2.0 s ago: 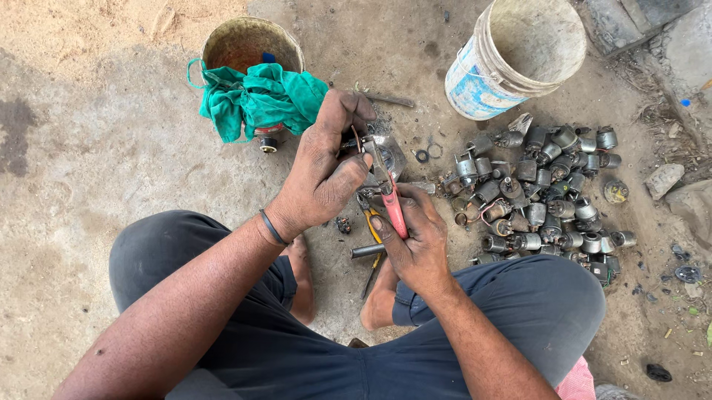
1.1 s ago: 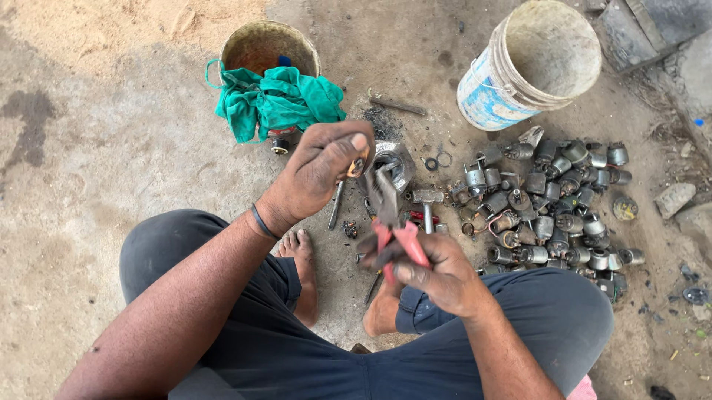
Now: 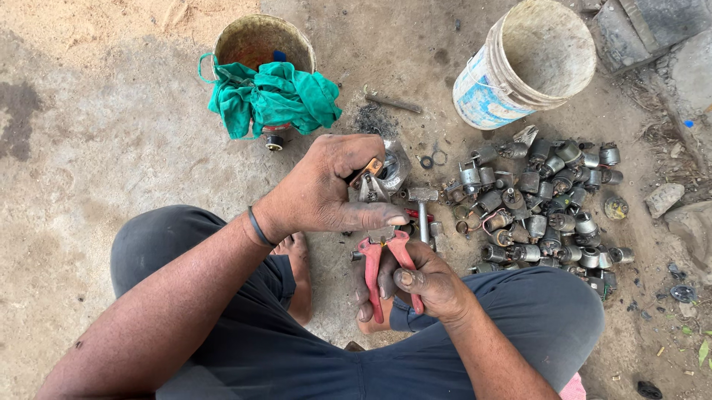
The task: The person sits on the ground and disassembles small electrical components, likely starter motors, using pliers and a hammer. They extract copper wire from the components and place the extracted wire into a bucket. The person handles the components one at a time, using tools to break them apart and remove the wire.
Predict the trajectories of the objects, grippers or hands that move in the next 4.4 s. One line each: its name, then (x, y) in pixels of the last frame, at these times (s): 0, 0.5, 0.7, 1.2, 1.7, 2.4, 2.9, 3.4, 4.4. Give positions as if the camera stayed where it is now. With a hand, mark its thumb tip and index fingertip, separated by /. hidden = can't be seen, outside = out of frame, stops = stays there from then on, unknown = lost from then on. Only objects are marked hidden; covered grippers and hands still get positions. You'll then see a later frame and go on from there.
red-handled pliers: (383, 239) (373, 237) (372, 236) (373, 236) (389, 216) (388, 213) (392, 210) (397, 202) (381, 212)
small plunger with copper contact plate: (372, 168) (364, 165) (364, 166) (366, 163) (372, 165) (363, 147) (356, 147) (348, 147) (352, 167)
left hand: (399, 225)/(366, 178) (393, 218)/(357, 174) (393, 218)/(357, 174) (396, 220)/(359, 173) (400, 207)/(366, 178) (359, 122)/(368, 136) (346, 119)/(343, 143) (341, 116)/(349, 131) (365, 138)/(369, 149)
right hand: (408, 282)/(384, 292) (396, 270)/(377, 288) (394, 269)/(374, 292) (391, 272)/(369, 293) (380, 237)/(364, 248) (379, 250)/(374, 241) (379, 246)/(379, 240) (392, 237)/(399, 215) (381, 251)/(387, 239)

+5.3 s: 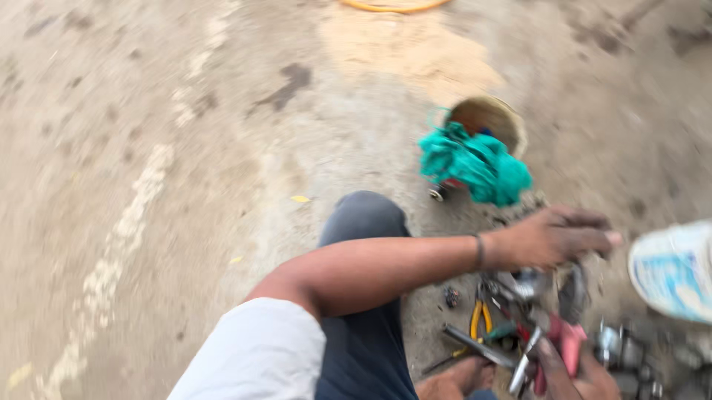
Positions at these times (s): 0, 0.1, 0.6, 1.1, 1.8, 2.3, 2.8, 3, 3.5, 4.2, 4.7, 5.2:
red-handled pliers: (567, 329) (578, 324) (564, 321) (563, 317) (559, 316) (558, 317) (563, 318) (561, 316) (561, 322) (467, 336) (463, 328) (438, 328)
small plunger with copper contact plate: hidden hidden hidden (609, 248) (617, 259) (622, 262) (625, 266) (621, 266) (607, 258) (565, 226) (563, 239) (563, 265)
left hand: (593, 251)/(609, 249) (618, 250)/(620, 255) (609, 239)/(607, 231) (597, 239)/(624, 233) (607, 251)/(620, 242) (612, 266)/(633, 250) (611, 270)/(631, 262) (613, 269)/(631, 258) (607, 271)/(619, 255) (576, 240)/(575, 227) (569, 245)/(565, 236) (585, 275)/(579, 267)
right hand: (544, 344)/(549, 322) (553, 342)/(556, 320) (555, 337)/(551, 322) (563, 338)/(553, 327) (564, 343)/(552, 337) (562, 342)/(551, 337) (565, 343)/(556, 332) (563, 342)/(560, 326) (558, 337)/(564, 326) (480, 367)/(487, 357) (468, 357)/(474, 353) (448, 341)/(451, 353)

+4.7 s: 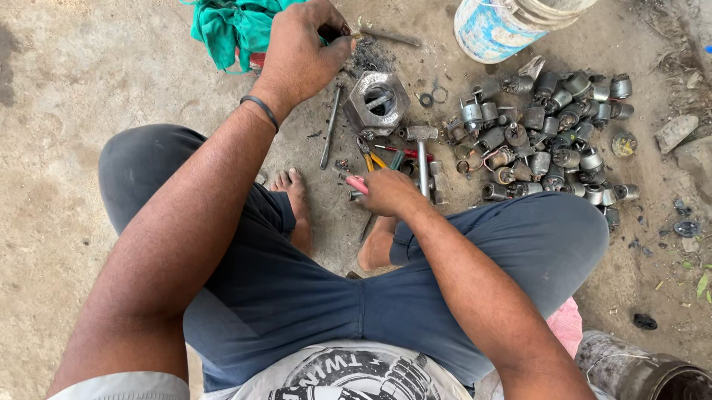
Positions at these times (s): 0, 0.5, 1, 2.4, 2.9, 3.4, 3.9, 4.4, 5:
red-handled pliers: (356, 183) (336, 199) (340, 222) (344, 226) stops
small plunger with copper contact plate: (343, 36) (374, 67) hidden (377, 124) hidden hidden hidden hidden hidden
steel chisel rod: (392, 36) (392, 36) hidden hidden (406, 64) (454, 73) (534, 88) (461, 77) (410, 101)
left hand: (351, 39)/(342, 31) (394, 63)/(387, 59) (383, 112)/(380, 106) (382, 130)/(379, 121) (385, 121)/(378, 114) (394, 115)/(390, 108) (454, 82)/(461, 60) (497, 68)/(490, 60) (433, 103)/(430, 89)
right hand: (360, 202)/(366, 196) (336, 202)/(348, 210) (356, 217)/(360, 210) unknown

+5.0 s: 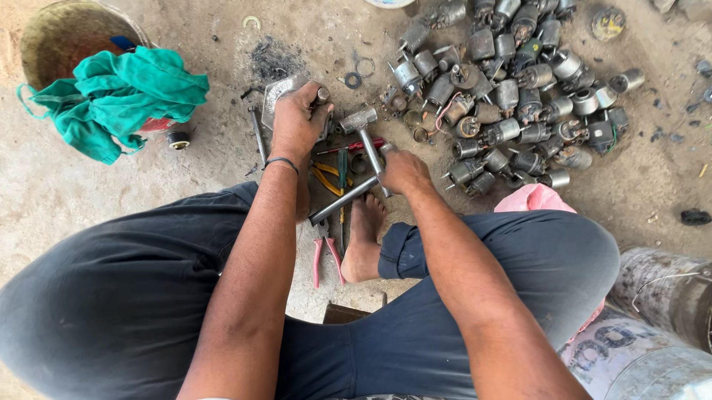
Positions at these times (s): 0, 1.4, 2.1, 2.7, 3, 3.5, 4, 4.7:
steel-handled hammer: (366, 137) (329, 117) (327, 94) (326, 89) (342, 90) (352, 67) (332, 71) (347, 97)
left hand: (333, 104)/(322, 90) (317, 114)/(314, 102) (326, 106)/(313, 102) (324, 109)/(318, 96) (319, 105)/(311, 93) (322, 103)/(311, 88) stops
right hand: (381, 177)/(384, 157) (334, 151)/(358, 156) (332, 139)/(351, 147) (330, 136)/(352, 145) (334, 130)/(343, 131) (342, 126)/(347, 128) (331, 132)/(346, 127) (329, 132)/(340, 134)

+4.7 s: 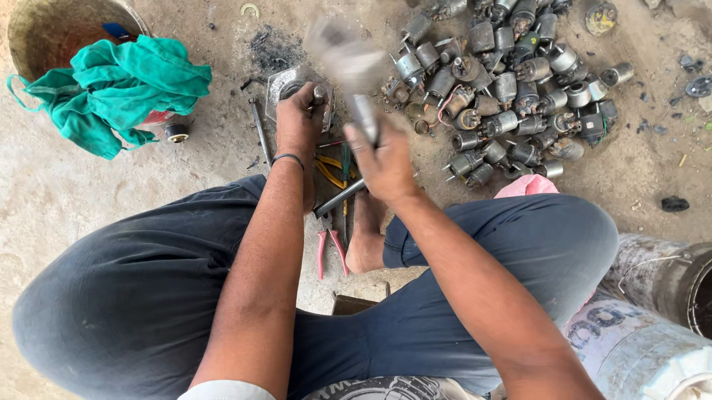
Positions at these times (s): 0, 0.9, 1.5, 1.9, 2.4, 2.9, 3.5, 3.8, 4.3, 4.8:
steel chisel rod: (319, 96) (319, 99) (318, 99) (328, 97) (337, 94) (370, 87) (384, 126) (375, 140) (365, 117) (365, 117)
steel-handled hammer: (356, 89) (355, 61) (345, 77) (379, 91) (405, 144) stops
left hand: (328, 99)/(321, 78) (328, 98)/(322, 84) (326, 99)/(324, 79) (331, 94)/(327, 78) (334, 101)/(328, 92) (352, 108)/(353, 97) (372, 153)/(368, 147) (374, 158)/(368, 150) (332, 128)/(329, 123) (318, 117)/(314, 110)
right hand: (346, 125)/(353, 126) (355, 119)/(366, 128) (345, 118)/(359, 121) (378, 121)/(395, 129) (526, 70)/(532, 49) (521, 131)/(525, 128) (514, 146)/(524, 143) (514, 144)/(524, 144) (490, 130)/(495, 130) outside

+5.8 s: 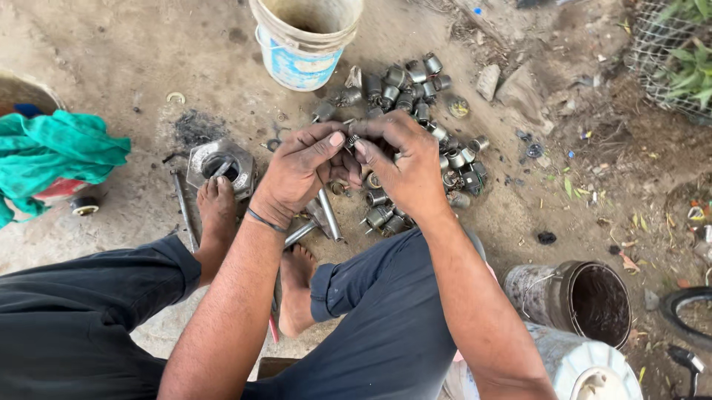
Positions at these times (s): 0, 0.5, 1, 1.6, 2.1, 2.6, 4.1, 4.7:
small plunger with copper contact plate: (350, 143) (353, 145) (353, 144) (354, 143) (328, 156) (338, 150) (371, 162) hidden
left hand: (334, 134)/(354, 140) (338, 129)/(360, 132) (339, 129)/(357, 136) (340, 138)/(352, 139) (316, 131)/(330, 147) (328, 135)/(344, 129) (360, 164)/(363, 150) (366, 153)/(397, 139)
right hand: (360, 147)/(357, 125) (395, 131)/(393, 128) (356, 156)/(364, 144) (384, 147)/(381, 135) (448, 289)/(452, 293) (448, 186)/(450, 176) (380, 170)/(385, 161) (380, 172)/(383, 159)

